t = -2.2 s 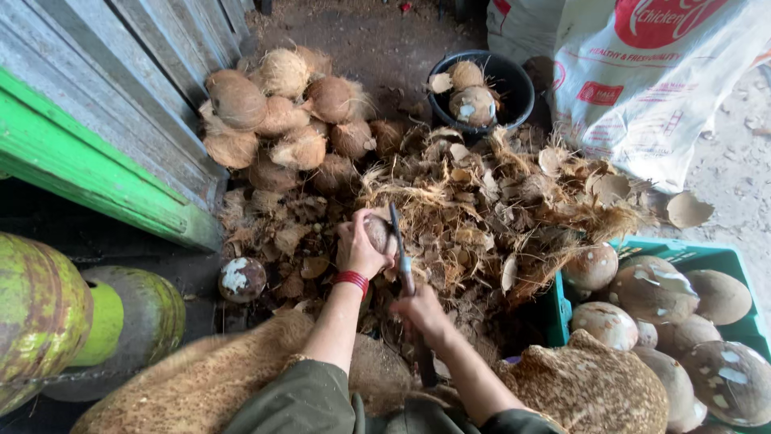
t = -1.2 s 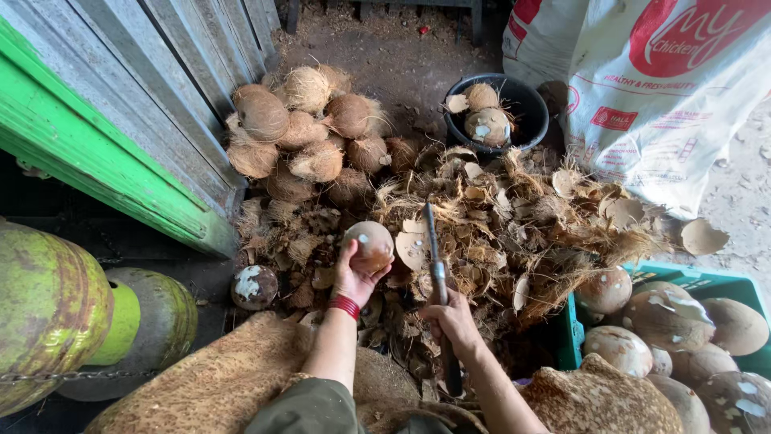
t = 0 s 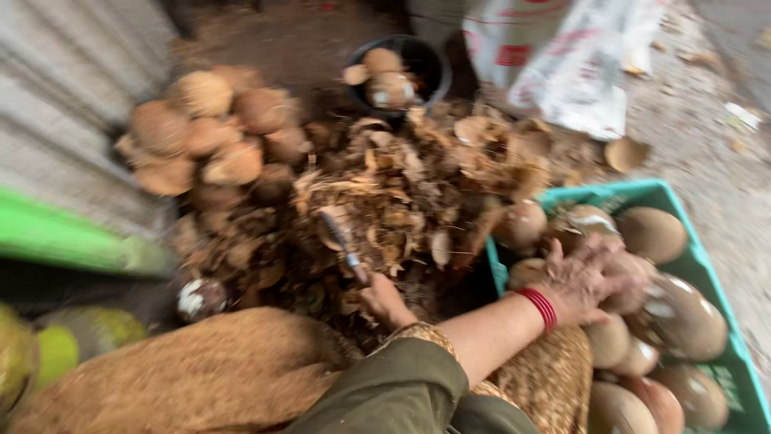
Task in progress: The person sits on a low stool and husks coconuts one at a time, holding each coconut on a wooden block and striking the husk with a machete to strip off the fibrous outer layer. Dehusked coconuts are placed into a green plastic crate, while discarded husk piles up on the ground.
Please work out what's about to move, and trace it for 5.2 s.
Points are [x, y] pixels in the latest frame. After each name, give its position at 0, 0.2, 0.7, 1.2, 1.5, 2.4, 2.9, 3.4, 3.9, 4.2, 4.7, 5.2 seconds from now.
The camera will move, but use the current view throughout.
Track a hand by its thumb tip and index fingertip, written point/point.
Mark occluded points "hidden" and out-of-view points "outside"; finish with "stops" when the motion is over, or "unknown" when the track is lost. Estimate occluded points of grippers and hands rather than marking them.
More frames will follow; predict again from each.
machete with wooden handle: [354, 263] [362, 262] [371, 263] [379, 265] [386, 258] [360, 288] [402, 224] [367, 261] [376, 270] [365, 243] [378, 261] [375, 266]
smooth shelled brown coconut: [624, 283] [599, 273] stops
fibrous brown coconut: [159, 127] [159, 127] [159, 127] [168, 131] [181, 149] [268, 250] [312, 233] [324, 230] [315, 235] [303, 240] [310, 241] [310, 238]
left hand: [602, 317]/[629, 265] [536, 272]/[538, 220] [296, 221]/[277, 202] [219, 168]/[178, 116] [225, 174]/[180, 139] [286, 241]/[252, 235] [334, 257]/[317, 202] [352, 252]/[337, 202] [345, 258]/[317, 209] [344, 253]/[292, 214] [337, 263]/[322, 217] [343, 259]/[316, 211]
right hand: [346, 280]/[354, 279] [353, 278]/[359, 277] [371, 288]/[379, 286] [387, 261]/[396, 261] [393, 266]/[401, 267] [342, 287]/[345, 285] [393, 249]/[398, 245] [360, 290]/[367, 288] [361, 291]/[369, 287] [361, 278]/[371, 275] [374, 285]/[380, 282] [366, 288]/[372, 282]

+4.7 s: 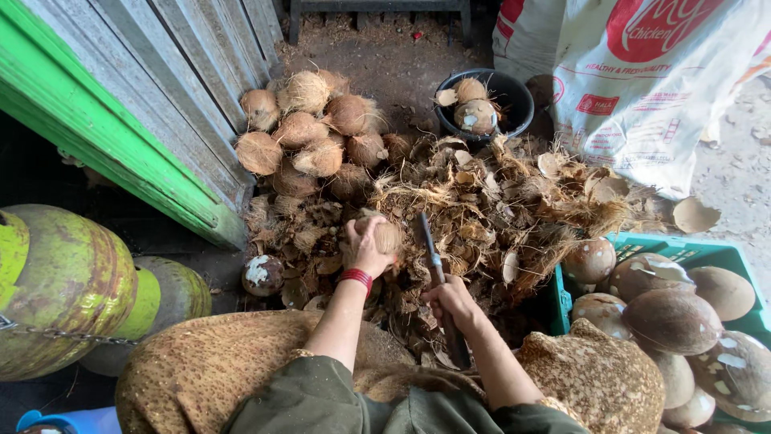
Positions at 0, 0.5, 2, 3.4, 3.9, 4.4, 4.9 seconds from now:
machete with wooden handle: [436, 271] [433, 276] [432, 274] [456, 248] stops
fibrous brown coconut: [382, 239] [384, 236] [391, 241] [391, 226] [397, 230] [391, 222] [394, 230]
left hand: [391, 268]/[386, 221] [398, 265]/[382, 214] [394, 269]/[386, 218] [392, 211]/[386, 196] [408, 217]/[392, 203] [396, 203]/[384, 198] [409, 233]/[392, 210]
right hand: [426, 294]/[432, 293] [418, 296]/[425, 291] [420, 296]/[423, 294] [412, 251]/[417, 241] [400, 281]/[404, 279] [410, 251]/[408, 227] [400, 256]/[403, 257]

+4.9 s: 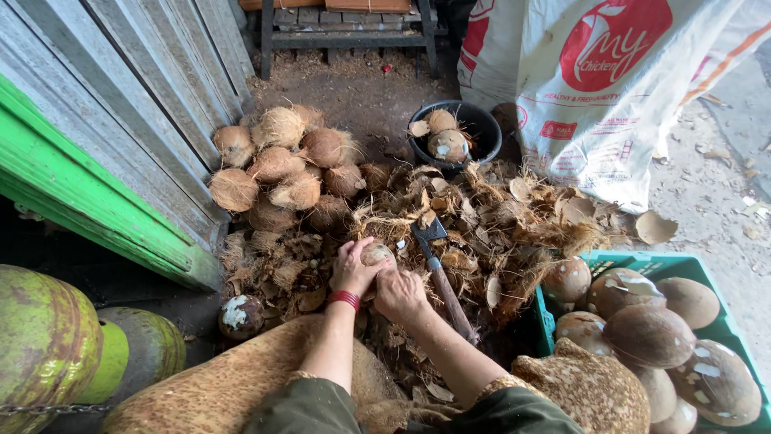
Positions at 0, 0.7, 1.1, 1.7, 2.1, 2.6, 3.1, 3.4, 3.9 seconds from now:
machete with wooden handle: [437, 272] [437, 272] [437, 272] [437, 272] [439, 265] [435, 288] [412, 309] [412, 305] [405, 311]
fibrous brown coconut: [376, 260] [375, 263] [376, 270] [369, 277] [364, 278] [367, 272] [372, 269] [371, 272] [366, 270]
strip of coconut husk fiber: hidden [388, 305] [387, 318] [592, 160] hidden hidden hidden hidden hidden
left hand: [390, 260]/[373, 239] [365, 231]/[349, 229] [357, 239]/[348, 236] [351, 245]/[345, 254] [379, 287]/[342, 263] [383, 303]/[348, 249] [389, 297]/[355, 246] [380, 305]/[360, 245] [378, 299]/[351, 248]
right hand: [383, 286]/[386, 286] [408, 320]/[410, 320] [411, 351]/[408, 347] [506, 240]/[534, 219] [452, 300]/[457, 286] [420, 315]/[423, 313] [401, 340]/[409, 337] [403, 333]/[411, 334] [395, 339]/[398, 331]

